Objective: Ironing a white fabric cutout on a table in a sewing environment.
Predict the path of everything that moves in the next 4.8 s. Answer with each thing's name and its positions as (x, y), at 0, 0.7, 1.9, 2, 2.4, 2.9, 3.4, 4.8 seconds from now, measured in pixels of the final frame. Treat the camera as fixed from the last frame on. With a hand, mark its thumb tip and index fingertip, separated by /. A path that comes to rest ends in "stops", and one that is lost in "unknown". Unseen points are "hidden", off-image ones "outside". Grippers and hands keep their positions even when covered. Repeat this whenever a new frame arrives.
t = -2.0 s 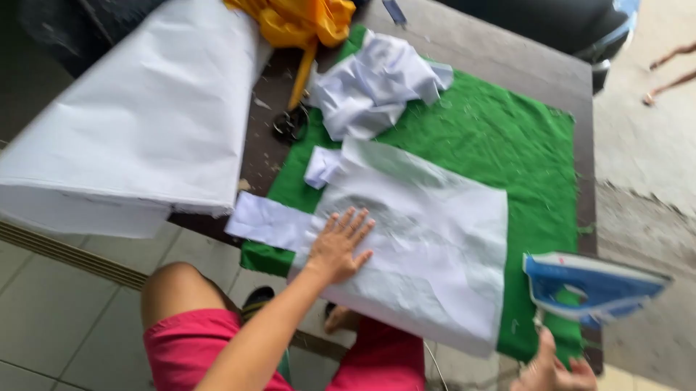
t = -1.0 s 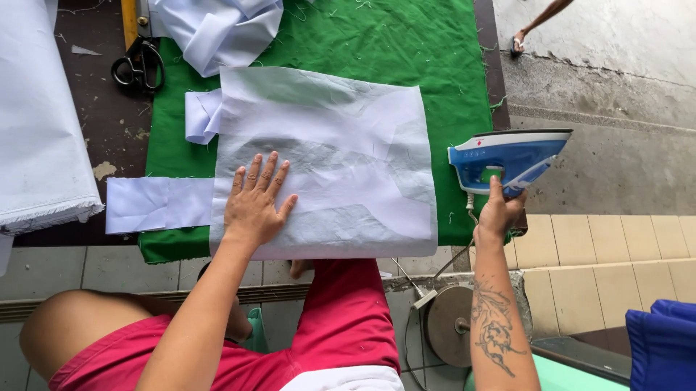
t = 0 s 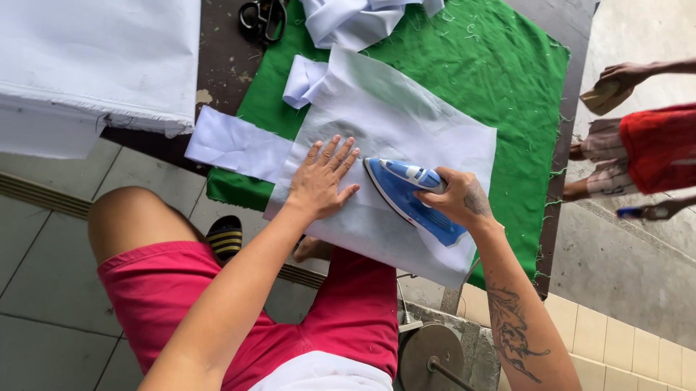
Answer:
blue and white steam iron: (415, 198) (370, 189) (459, 219) (464, 229) (484, 235) (470, 219) (422, 199) (351, 182)
left hand: (359, 187)/(357, 152) (293, 190)/(270, 151) (295, 192)/(271, 159) (295, 192)/(270, 159) (295, 191)/(269, 158) (294, 193)/(270, 159) (296, 194)/(273, 160) (280, 183)/(264, 153)
right hand: (419, 195)/(431, 189) (371, 186)/(386, 178) (468, 201)/(474, 214) (473, 211)/(480, 225) (498, 217)/(500, 231) (485, 205)/(490, 220) (428, 196)/(433, 193) (350, 175)/(360, 173)

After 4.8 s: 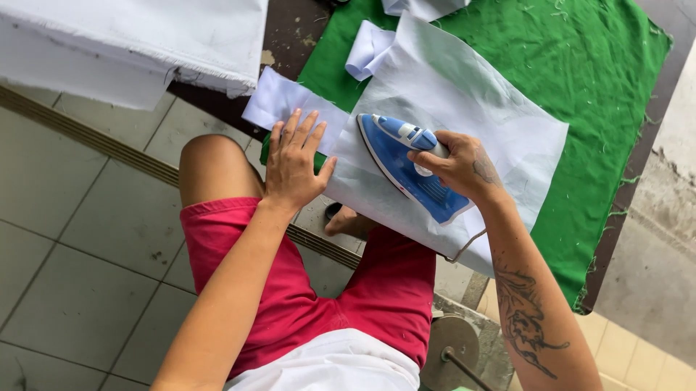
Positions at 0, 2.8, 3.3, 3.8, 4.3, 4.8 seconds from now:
blue and white steam iron: (411, 165) (373, 180) (375, 183) (363, 154) (380, 183) (374, 194)
right hand: (413, 158)/(422, 157) (370, 150)/(384, 172) (357, 149)/(368, 163) (356, 134)/(365, 153) (372, 164)/(382, 173) (369, 175)/(382, 185)

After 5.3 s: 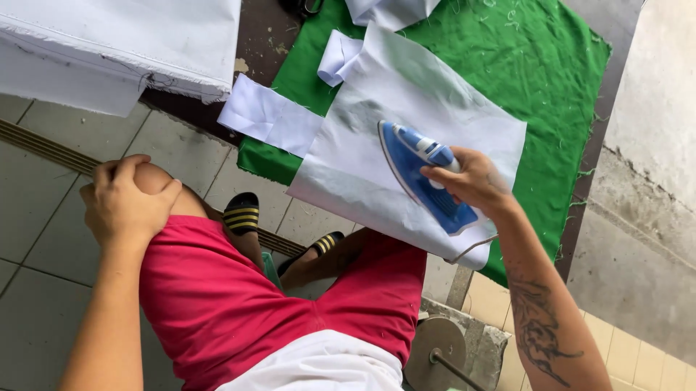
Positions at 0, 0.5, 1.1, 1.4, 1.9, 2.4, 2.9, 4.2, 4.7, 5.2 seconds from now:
blue and white steam iron: (426, 176) (337, 172) (349, 223) (348, 194) (318, 160) (320, 159) (366, 125) (376, 163) (401, 175) (433, 190)
left hand: (174, 181)/(147, 159) (176, 180)/(151, 156) (166, 183)/(140, 162) (174, 183)/(148, 162) (167, 185)/(139, 163) (167, 183)/(139, 160) (172, 181)/(143, 160) (166, 184)/(140, 162) (187, 180)/(172, 157) (341, 192)/(349, 168)
right hand: (421, 171)/(433, 176) (332, 158)/(351, 170) (345, 207)/(363, 217) (350, 179)/(362, 198) (326, 116)/(328, 142) (323, 114)/(329, 139) (379, 93)/(378, 119) (386, 135)/(386, 157) (411, 145)/(408, 167) (443, 163)/(436, 183)

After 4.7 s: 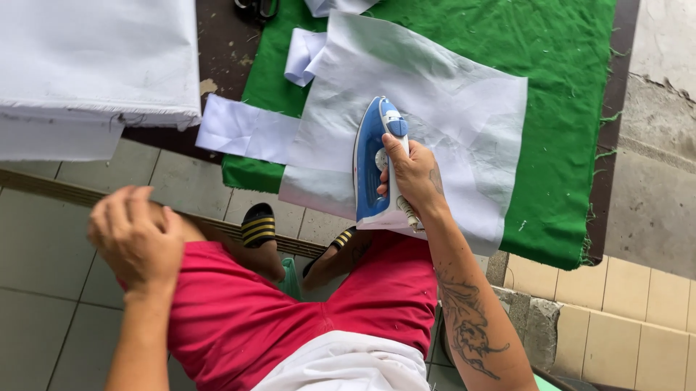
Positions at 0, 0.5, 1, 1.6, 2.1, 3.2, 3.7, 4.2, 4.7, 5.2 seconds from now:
blue and white steam iron: (381, 165) (419, 174) (448, 156) (467, 157) (481, 206) (494, 132) (494, 203) (578, 289) (577, 269) (570, 258)
thin white translucent sheet: (411, 128) (411, 128) (411, 128) (411, 128) (411, 128) (411, 128) (411, 128) (393, 141) (387, 134) (398, 128)
white fabric cutout strip: (304, 56) (304, 56) (304, 56) (304, 56) (304, 56) (304, 56) (304, 56) (302, 48) (302, 44) (294, 43)
left hand: (178, 208)/(159, 190) (330, 192)/(334, 166) (331, 194)/(333, 166) (331, 194)/(334, 166) (332, 193)/(334, 166) (352, 185)/(347, 150) (349, 186)/(341, 153) (318, 75)/(295, 69) (309, 65)/(302, 67) (367, 106)/(355, 68)
right hand: (383, 132)/(387, 155) (425, 144)/(422, 166) (462, 125)/(457, 147) (481, 128)/(476, 149) (494, 187)/(493, 208) (505, 114)/(514, 114) (502, 196)/(512, 193) (584, 286)/(594, 290) (584, 272)/(596, 276) (574, 261)/(584, 264)

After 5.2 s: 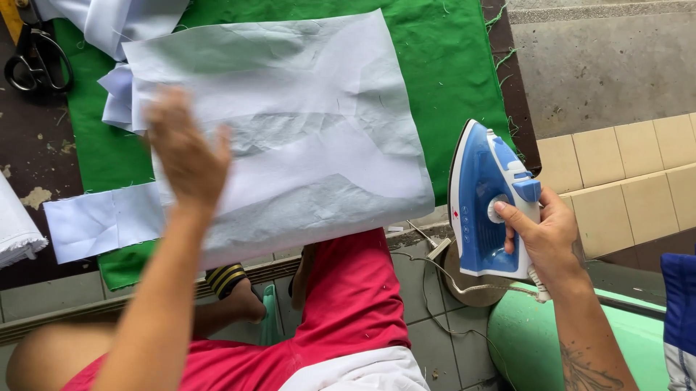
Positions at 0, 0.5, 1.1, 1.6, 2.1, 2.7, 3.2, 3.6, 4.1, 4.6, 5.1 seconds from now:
blue and white steam iron: (493, 202) (431, 195) (448, 212) (484, 202) (418, 146) (385, 136) (344, 140) (294, 154) (240, 178) (176, 212) (190, 273)
white fabric cutout strip: (104, 220) (104, 220) (104, 220) (104, 220) (104, 220) (104, 220) (85, 236) (75, 241) (59, 245) (43, 258) (55, 255)
right hand: (495, 205)/(508, 201) (433, 175)/(442, 182) (448, 200)/(466, 204) (488, 192)/(499, 195) (413, 117)/(427, 133) (377, 114)/(398, 118) (345, 133)/(353, 118) (301, 151)/(302, 134) (248, 178)/(246, 157) (172, 214)/(180, 191) (171, 273)/(202, 256)

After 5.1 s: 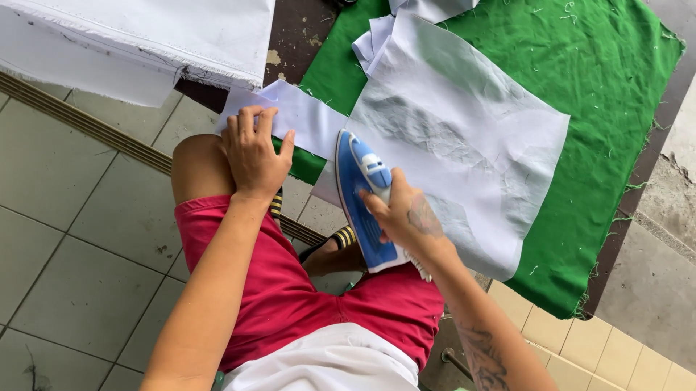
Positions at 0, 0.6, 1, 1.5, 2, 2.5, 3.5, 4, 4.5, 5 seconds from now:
blue and white steam iron: (368, 201) (360, 173) (376, 188) (373, 146) (383, 98) (392, 79) (428, 143) (464, 179) (499, 219) (514, 260)
white fabric cutout strip: (373, 45) (373, 45) (370, 27) (348, 36) (345, 33) (347, 29) (350, 33) (355, 34) (360, 34) (375, 38)
left hand: (291, 133)/(275, 115) (350, 46)/(347, 25) (354, 23)/(349, 26) (312, 44)/(305, 27) (315, 40)/(307, 25) (316, 39)/(310, 25) (309, 43)/(308, 28) (311, 39)/(307, 25) (314, 37)/(310, 26) (416, 142)/(429, 118)
right hand: (359, 191)/(381, 195) (349, 147)/(369, 167) (372, 174)/(383, 186) (379, 118)/(385, 141) (397, 56)/(396, 81) (406, 29)/(405, 59) (436, 118)/(439, 138) (474, 156)/(473, 177) (513, 196)/(510, 215) (527, 249)/(523, 267)

